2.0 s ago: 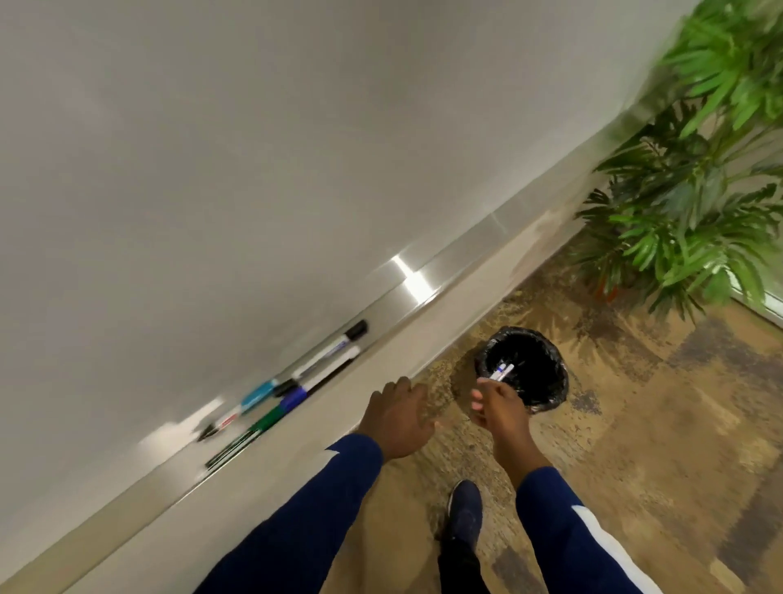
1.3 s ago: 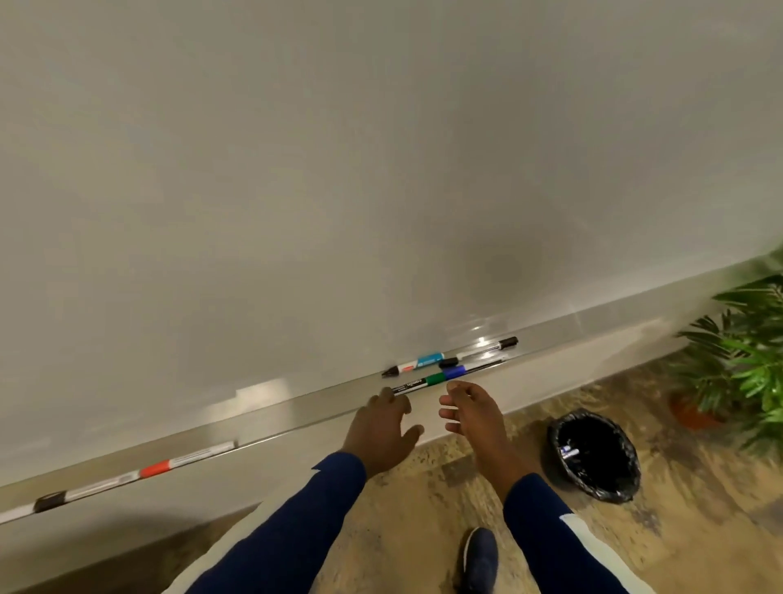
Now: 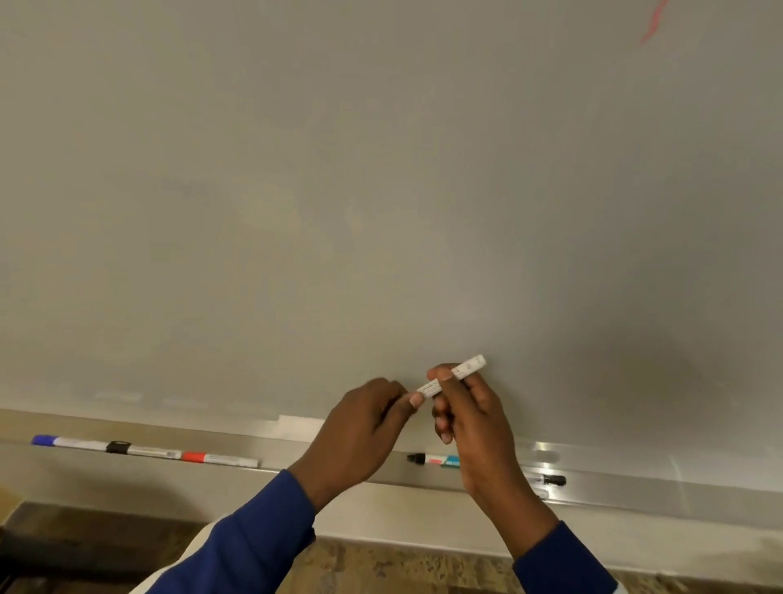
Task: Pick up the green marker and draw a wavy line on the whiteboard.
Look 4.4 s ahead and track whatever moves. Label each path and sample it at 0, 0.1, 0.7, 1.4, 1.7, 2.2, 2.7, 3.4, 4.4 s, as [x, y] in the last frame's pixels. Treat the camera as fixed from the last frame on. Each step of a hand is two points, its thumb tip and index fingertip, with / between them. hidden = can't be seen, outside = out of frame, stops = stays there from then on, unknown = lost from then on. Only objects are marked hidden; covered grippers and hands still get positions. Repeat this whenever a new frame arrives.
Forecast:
green marker with white barrel: [447, 378] [448, 371] [502, 276] [594, 147] outside [762, 15] outside outside [744, 134]
green marker cap: [416, 409] [407, 392] [454, 327] [512, 234] [502, 199] [488, 149] outside outside outside
left hand: [419, 391]/[411, 413] [422, 387]/[415, 417] [469, 330]/[464, 370] [518, 213]/[547, 298] [471, 359]/[449, 335] [507, 146]/[501, 159] outside outside outside
right hand: [441, 373]/[427, 377] [450, 361]/[434, 366] [498, 261]/[457, 279] [594, 97]/[509, 163] outside outside/[691, 3] outside outside [750, 89]/[765, 59]

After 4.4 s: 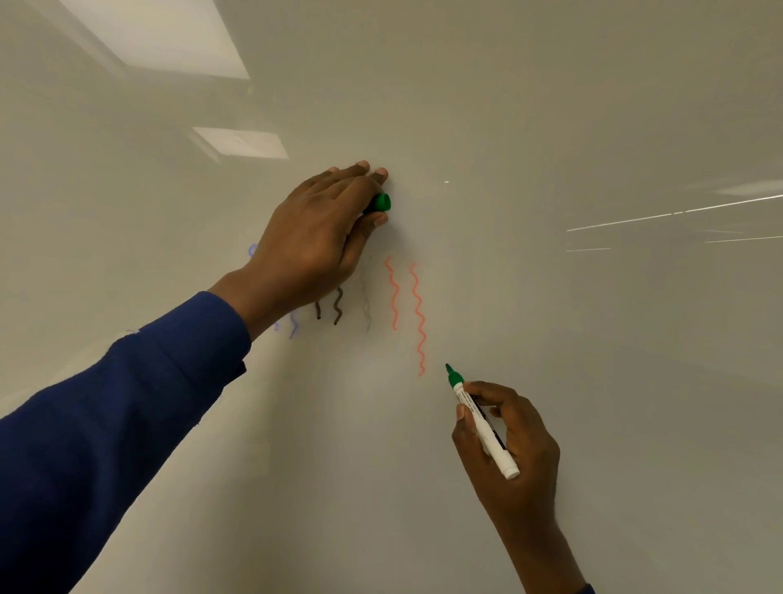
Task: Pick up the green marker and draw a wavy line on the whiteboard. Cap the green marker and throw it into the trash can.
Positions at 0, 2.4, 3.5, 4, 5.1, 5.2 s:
green marker with white barrel: [482, 423] outside outside outside outside outside
green marker cap: [379, 202] hidden outside outside hidden hidden
left hand: [374, 212]/[379, 186] outside outside outside outside outside
right hand: [467, 407]/[471, 389] outside outside outside outside outside

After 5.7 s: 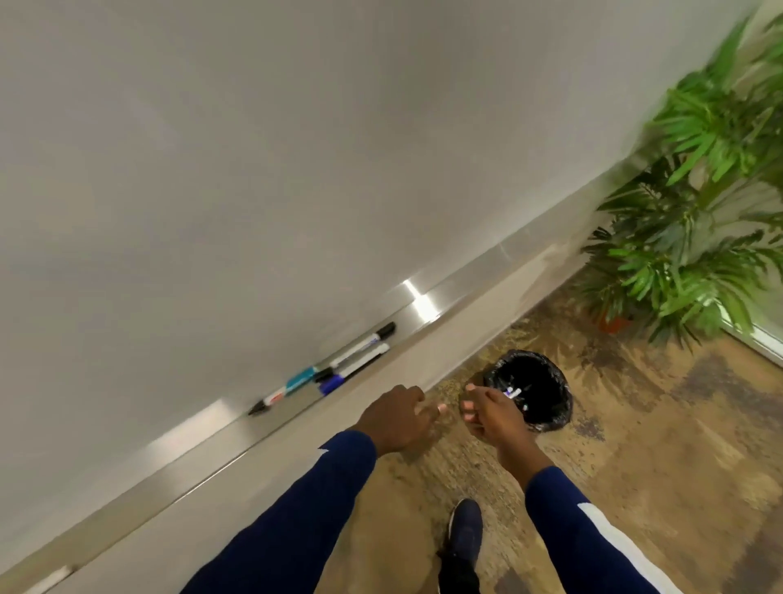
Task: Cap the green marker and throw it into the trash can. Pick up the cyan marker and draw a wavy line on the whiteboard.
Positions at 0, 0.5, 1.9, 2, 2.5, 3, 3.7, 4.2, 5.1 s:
cyan and white marker: [284, 391] [284, 391] [296, 384] [292, 376] [269, 292] outside hidden hidden hidden
left hand: [440, 405]/[423, 395] [302, 419]/[289, 408] [268, 408]/[263, 405] [268, 405]/[254, 388] [159, 334]/[137, 294] unknown
right hand: [469, 388]/[464, 401] [348, 392]/[348, 399] [279, 382]/[278, 395] [277, 373]/[273, 385] [227, 289]/[231, 295] unknown

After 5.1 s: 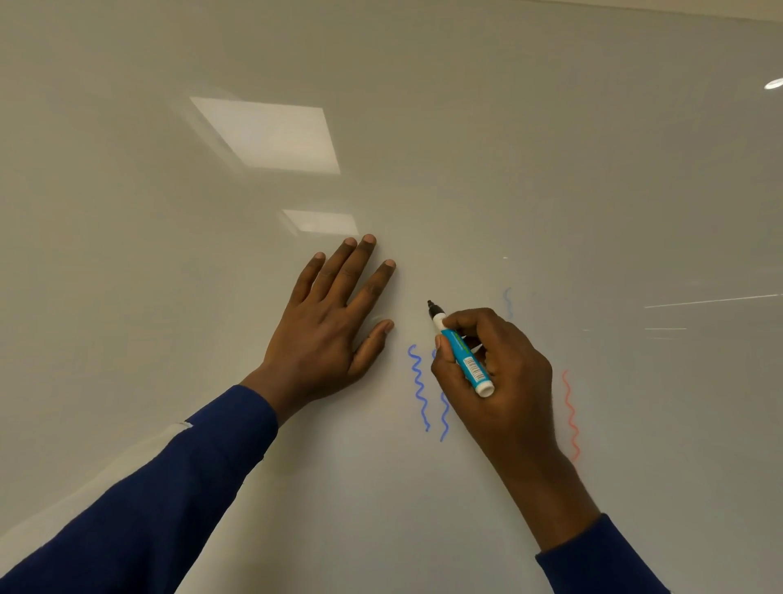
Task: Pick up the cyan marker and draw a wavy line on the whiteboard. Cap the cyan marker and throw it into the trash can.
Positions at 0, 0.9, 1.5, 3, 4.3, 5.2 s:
cyan and white marker: [461, 349] [511, 530] outside outside outside outside
left hand: [384, 317]/[382, 255] [396, 446]/[392, 377] outside/[431, 586] outside outside outside
right hand: [441, 341]/[451, 324] [482, 552]/[480, 517] outside outside outside outside

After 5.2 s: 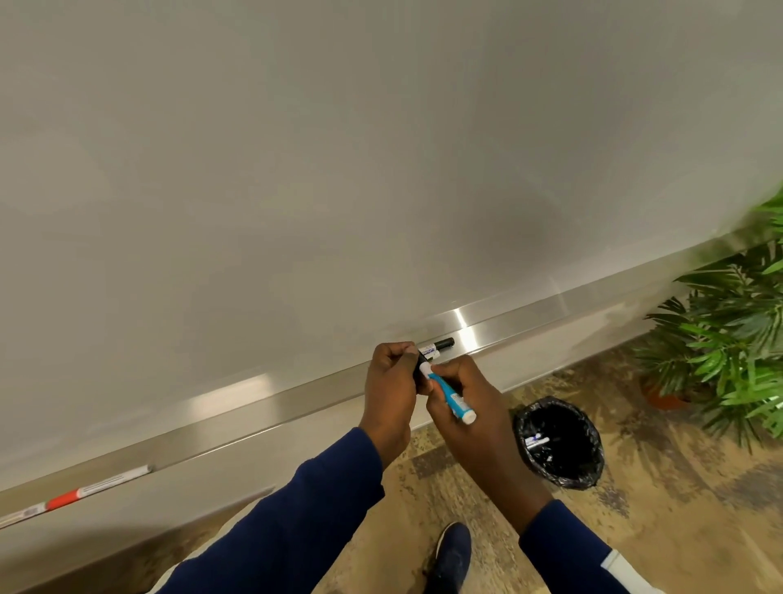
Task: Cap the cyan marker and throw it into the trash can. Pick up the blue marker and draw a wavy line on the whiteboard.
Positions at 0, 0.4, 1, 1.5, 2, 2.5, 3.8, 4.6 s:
cyan and white marker: [445, 389] [496, 376] [535, 425] [564, 454] [540, 448] stops
black marker cap: [417, 361] [475, 380] [562, 409] hidden hidden hidden hidden hidden
blue marker with white and black barrel: [409, 369] [409, 369] [409, 369] [409, 369] [409, 369] [409, 369] [410, 372] [380, 321]
left hand: [407, 351]/[416, 349] [459, 383]/[469, 385] [548, 393]/[541, 393] [577, 406]/[565, 399] [566, 407]/[556, 401] [552, 405]/[540, 399] [387, 380]/[381, 376] [345, 346]/[339, 383]
right hand: [423, 383]/[432, 375] [482, 372]/[481, 370] [564, 396]/[559, 408] [599, 413]/[600, 428] [601, 415]/[591, 441] [579, 391]/[577, 412] [422, 369]/[419, 378] [368, 307]/[357, 332]

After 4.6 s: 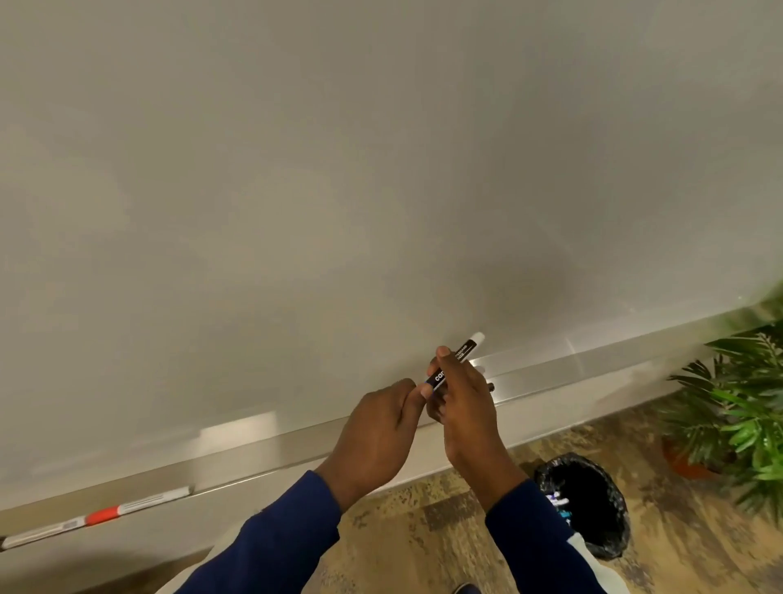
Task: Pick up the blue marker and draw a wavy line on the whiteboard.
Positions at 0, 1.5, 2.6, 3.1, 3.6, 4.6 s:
blue marker with white and black barrel: [451, 363] [426, 380] outside hidden outside [278, 180]
left hand: [424, 384]/[413, 421] [369, 428]/[361, 401] unknown
right hand: [441, 349]/[429, 372] [421, 368]/[400, 375] outside unknown

